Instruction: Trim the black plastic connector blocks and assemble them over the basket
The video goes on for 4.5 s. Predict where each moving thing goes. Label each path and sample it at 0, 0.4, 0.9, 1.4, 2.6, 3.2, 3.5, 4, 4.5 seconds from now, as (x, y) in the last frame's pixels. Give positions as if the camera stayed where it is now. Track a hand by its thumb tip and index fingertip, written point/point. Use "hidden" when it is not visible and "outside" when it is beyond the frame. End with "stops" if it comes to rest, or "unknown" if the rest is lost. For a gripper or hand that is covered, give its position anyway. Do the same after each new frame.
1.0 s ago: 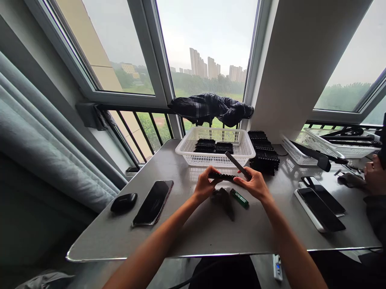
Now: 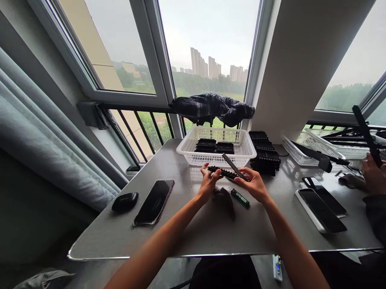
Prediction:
black plastic connector block: (223, 173) (206, 171) (203, 171) (206, 172) (221, 181) (220, 181) (210, 172) (215, 175) (220, 180)
metal file with yellow and black handle: (243, 177) (241, 179) (243, 188) (244, 188) stops
gray scrap of sandpaper: (225, 201) (225, 201) (225, 201) (225, 201) (234, 168) (236, 166) (224, 184) (228, 172) (233, 168)
left hand: (218, 169)/(211, 164) (198, 162)/(209, 162) (193, 162)/(202, 161) (196, 162)/(206, 162) (213, 169)/(226, 171) (211, 166)/(226, 170) (200, 162)/(216, 164) (205, 163)/(221, 166) (211, 166)/(226, 169)
right hand: (234, 179)/(235, 175) (235, 178)/(236, 179) (233, 185)/(232, 185) (235, 184)/(234, 182) (236, 175)/(233, 165) (239, 178)/(234, 165) (232, 189)/(222, 187) (234, 185)/(223, 174) (238, 180)/(231, 166)

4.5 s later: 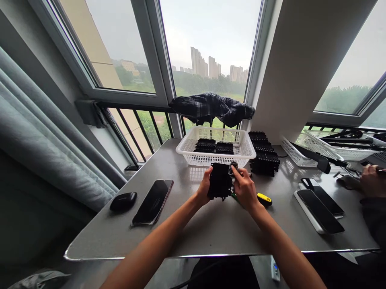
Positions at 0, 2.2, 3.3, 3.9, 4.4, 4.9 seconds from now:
black plastic connector block: (220, 181) (214, 174) (216, 175) (223, 183) (219, 177) (222, 182)
gray scrap of sandpaper: (233, 169) (222, 203) (218, 185) (225, 175) (215, 188) (233, 179)
left hand: (211, 166)/(226, 169) (207, 167)/(215, 169) (207, 165)/(220, 168) (216, 170)/(229, 173) (209, 166)/(222, 170) (217, 169)/(229, 173)
right hand: (238, 181)/(231, 166) (222, 195)/(210, 195) (223, 194)/(215, 181) (232, 185)/(224, 170) (223, 196)/(210, 188) (236, 180)/(231, 182)

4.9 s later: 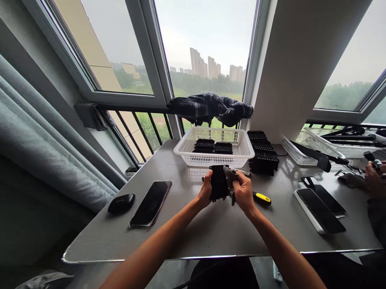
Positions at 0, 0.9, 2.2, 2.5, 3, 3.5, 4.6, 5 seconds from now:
black plastic connector block: (219, 182) (218, 182) hidden (215, 182) (214, 186) (213, 186) (216, 188) (208, 180)
gray scrap of sandpaper: (230, 179) (230, 177) (223, 179) (226, 172) (229, 175) (228, 177) (227, 175) (216, 191)
right hand: (233, 181)/(227, 183) (237, 182)/(228, 170) (231, 185)/(222, 171) (228, 183)/(224, 168) (232, 182)/(224, 173) (231, 182)/(223, 174) (233, 179)/(227, 168) (221, 197)/(211, 195)

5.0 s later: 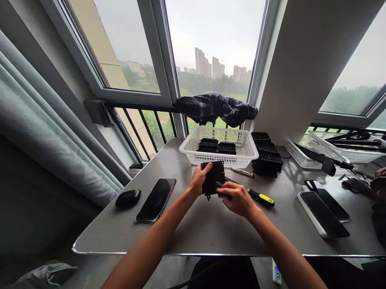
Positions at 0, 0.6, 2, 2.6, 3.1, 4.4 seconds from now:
black plastic connector block: (213, 178) (215, 180) (216, 181) (218, 178) (226, 198) (231, 175)
gray scrap of sandpaper: (221, 189) (233, 197) (224, 178) (211, 192) (226, 174) (244, 166)
left hand: (214, 164)/(212, 165) (212, 163)/(214, 166) (210, 162)/(215, 167) (206, 163)/(211, 167) (221, 169)/(230, 179) (228, 182)/(227, 170)
right hand: (225, 196)/(216, 193) (242, 190)/(236, 193) (228, 185)/(223, 179) (216, 197)/(209, 198) (230, 181)/(225, 175) (247, 173)/(245, 166)

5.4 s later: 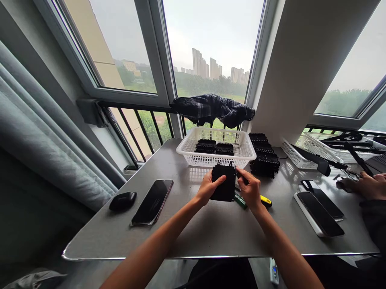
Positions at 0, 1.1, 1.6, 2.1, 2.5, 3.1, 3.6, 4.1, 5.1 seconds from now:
black plastic connector block: (223, 183) (212, 173) (213, 170) (228, 168) (217, 161) (218, 162) (218, 162) (224, 165) (230, 170)
gray scrap of sandpaper: (238, 174) (228, 186) (225, 202) stops
white marker pen: (240, 173) (240, 173) (240, 173) (240, 173) (240, 173) (241, 177) (251, 172) (256, 171) (243, 176)
left hand: (227, 176)/(225, 170) (216, 168)/(213, 164) (211, 172)/(209, 175) (217, 170)/(216, 160) (215, 168)/(213, 163) (216, 168)/(213, 164) (216, 169)/(213, 165) (220, 173)/(218, 167) (226, 177)/(224, 172)
right hand: (239, 177)/(235, 168) (230, 187)/(222, 183) (232, 179)/(224, 179) (233, 177)/(232, 173) (244, 176)/(242, 171) (244, 180)/(243, 179) (249, 175)/(251, 163) (249, 173)/(246, 168) (235, 178)/(236, 183)

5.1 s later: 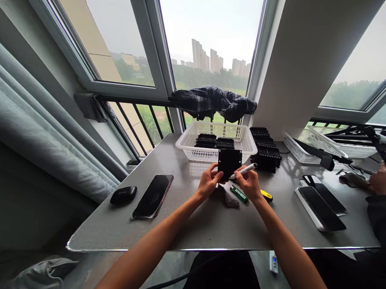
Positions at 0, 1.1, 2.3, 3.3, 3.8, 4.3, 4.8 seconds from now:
black plastic connector block: (230, 165) (230, 167) (230, 166) (218, 167) (229, 136) (224, 136) (223, 139)
white marker pen: (243, 171) (247, 171) (257, 169) (241, 178) stops
left hand: (225, 172)/(224, 166) (227, 172)/(225, 167) (225, 171)/(223, 167) (212, 162)/(212, 167) (220, 132)/(215, 128) (218, 136)/(217, 135) (218, 139)/(215, 138)
right hand: (235, 173)/(236, 178) (242, 170)/(240, 164) (248, 168)/(252, 157) (243, 173)/(238, 172) (239, 136)/(237, 143) (229, 137)/(232, 138) (229, 140)/(231, 142)

